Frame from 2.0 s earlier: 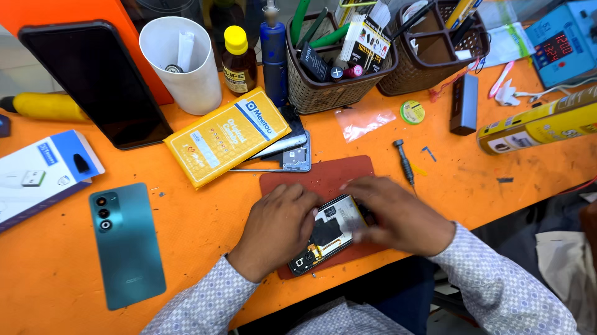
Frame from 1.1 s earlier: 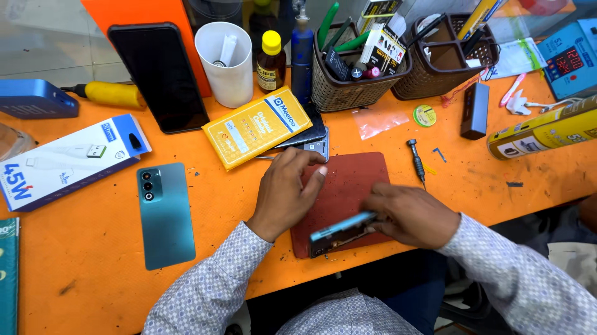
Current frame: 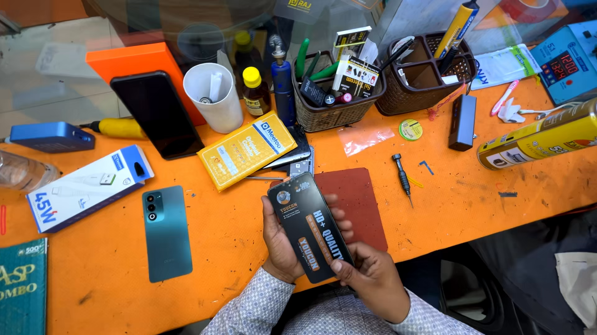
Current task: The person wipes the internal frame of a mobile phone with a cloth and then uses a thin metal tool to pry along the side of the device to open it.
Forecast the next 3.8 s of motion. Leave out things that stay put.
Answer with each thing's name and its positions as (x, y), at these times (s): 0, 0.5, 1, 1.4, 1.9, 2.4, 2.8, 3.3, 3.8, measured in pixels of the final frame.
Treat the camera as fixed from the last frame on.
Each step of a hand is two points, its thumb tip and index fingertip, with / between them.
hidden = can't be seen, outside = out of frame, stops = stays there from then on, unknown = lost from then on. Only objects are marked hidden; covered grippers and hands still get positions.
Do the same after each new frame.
right hand: (335, 263)/(332, 262) (338, 255)/(333, 254) stops

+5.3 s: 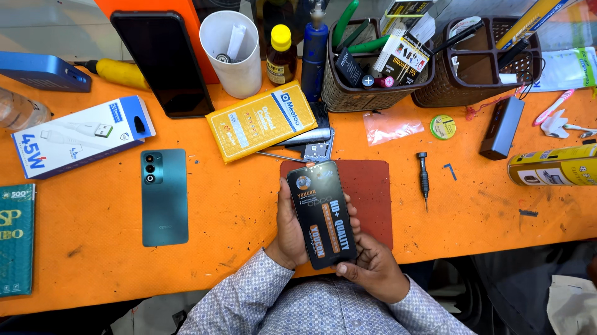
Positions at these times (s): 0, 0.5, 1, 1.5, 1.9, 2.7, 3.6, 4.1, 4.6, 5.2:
opened black smartphone with printed screen film: (322, 215) (327, 211) (327, 214) (325, 216) (338, 227) (353, 211) (363, 205) (366, 210) (366, 211) (357, 217)
left hand: (277, 183)/(345, 196) (287, 181)/(351, 192) (282, 188)/(357, 193) (281, 187)/(353, 198) (294, 185)/(365, 208) (314, 172)/(358, 170) (286, 137)/(292, 127) (335, 164)/(388, 182) (324, 166)/(386, 183) (322, 174)/(385, 201)
right hand: (340, 265)/(337, 245) (338, 259)/(338, 242) (341, 258)/(341, 245) (338, 263)/(339, 244) (392, 224)/(393, 223) (358, 225)/(350, 218) (370, 223)/(362, 213) (373, 227)/(365, 214) (373, 228)/(363, 217) (360, 234)/(353, 223)

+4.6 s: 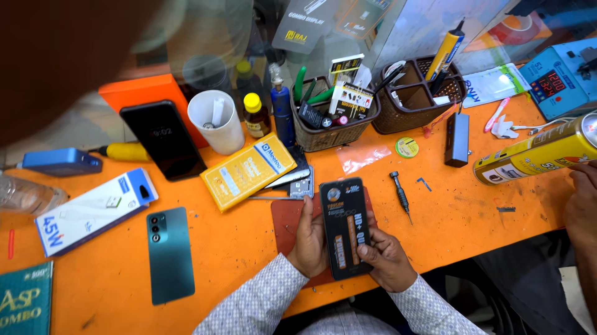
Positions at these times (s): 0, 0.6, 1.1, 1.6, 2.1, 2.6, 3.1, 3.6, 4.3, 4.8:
opened black smartphone with printed screen film: (346, 228) (338, 234) (329, 223) (330, 226) (338, 234) (344, 243) stops
small round yellow-green tin: (407, 147) (407, 147) (407, 147) (407, 147) (407, 147) (407, 147) (407, 147) (395, 167) (343, 280) (353, 293)
left hand: (302, 197)/(360, 201) (302, 203)/(362, 216) (295, 191)/(352, 207) (299, 191)/(354, 211) (306, 199)/(359, 206) (262, 188)/(288, 174) (323, 202)/(330, 196) (340, 210)/(339, 198) (333, 278)/(355, 274) (374, 308)/(366, 289)
right hand: (361, 246)/(351, 237) (351, 253)/(344, 245) (411, 226)/(416, 223) (411, 214)/(417, 211) (351, 249)/(343, 242) (368, 260)/(361, 239) (399, 176)/(411, 162) (390, 181)/(409, 158) (456, 262)/(439, 257) (430, 318)/(430, 320)

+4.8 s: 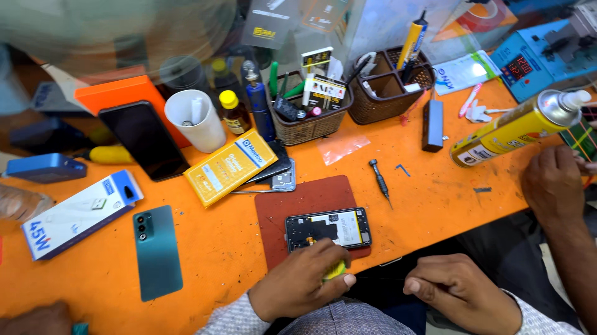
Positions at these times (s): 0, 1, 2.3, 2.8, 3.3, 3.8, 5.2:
opened black smartphone with printed screen film: (327, 231) (327, 231) (327, 231) (323, 236) (323, 237) (322, 237) (298, 220)
small round yellow-green tin: (334, 270) (411, 126) (386, 95) stops
left hand: (352, 281)/(346, 265) (421, 127)/(409, 107) (350, 195)/(343, 192) (306, 210)/(303, 209) (313, 212)/(310, 210) (320, 216)/(314, 214) (259, 191)/(314, 190)
right hand: (408, 290)/(409, 293) (545, 165)/(556, 159) outside/(423, 334) (342, 262)/(340, 222) (346, 265)/(342, 210) (346, 263)/(339, 212) (324, 251)/(316, 240)

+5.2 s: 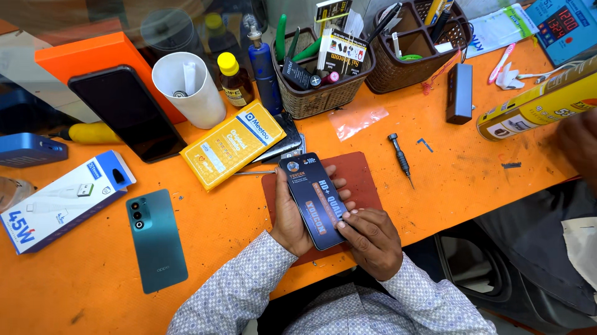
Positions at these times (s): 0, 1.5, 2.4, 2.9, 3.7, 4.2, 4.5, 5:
opened black smartphone with printed screen film: (316, 201) (326, 198) (323, 204) (325, 205) (324, 202) (331, 196) (335, 193) (329, 185)
left hand: (273, 169)/(334, 168) (296, 171)/(344, 175) (332, 199)/(349, 189) (336, 198)/(352, 191) (330, 191)/(345, 182) (329, 182)/(345, 176) (327, 179)/(344, 173) (323, 174)/(338, 168)
right hand: (346, 234)/(340, 223) (324, 249)/(331, 211) (329, 247)/(339, 212) (357, 215)/(358, 206) (353, 215)/(355, 203) (355, 221)/(379, 193) (342, 234)/(353, 195) (350, 212)/(347, 192)

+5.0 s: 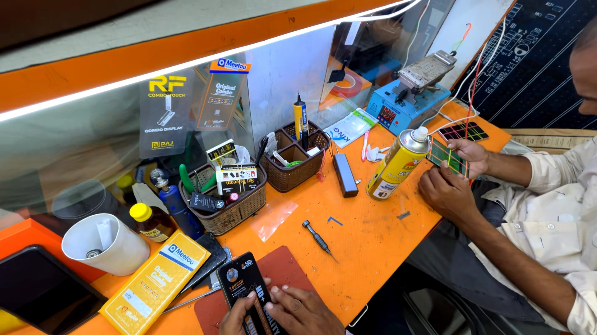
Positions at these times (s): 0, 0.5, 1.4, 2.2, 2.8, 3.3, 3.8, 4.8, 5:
opened black smartphone with printed screen film: (250, 305) (250, 303) (259, 308) (255, 312) (254, 320) (254, 320) (259, 318) (275, 312) (273, 310)
left hand: (250, 293)/(265, 280) (250, 293)/(263, 280) (249, 302)/(265, 293) (251, 303)/(267, 294) (252, 308)/(267, 297) (255, 308)/(268, 297) (257, 307)/(271, 298) outside outside
right hand: (281, 324)/(270, 305) (280, 331)/(272, 303) (292, 294)/(283, 287) (279, 328)/(273, 310) outside/(267, 325) outside/(273, 321) outside/(273, 320) (289, 317)/(276, 315) (287, 316)/(274, 315)

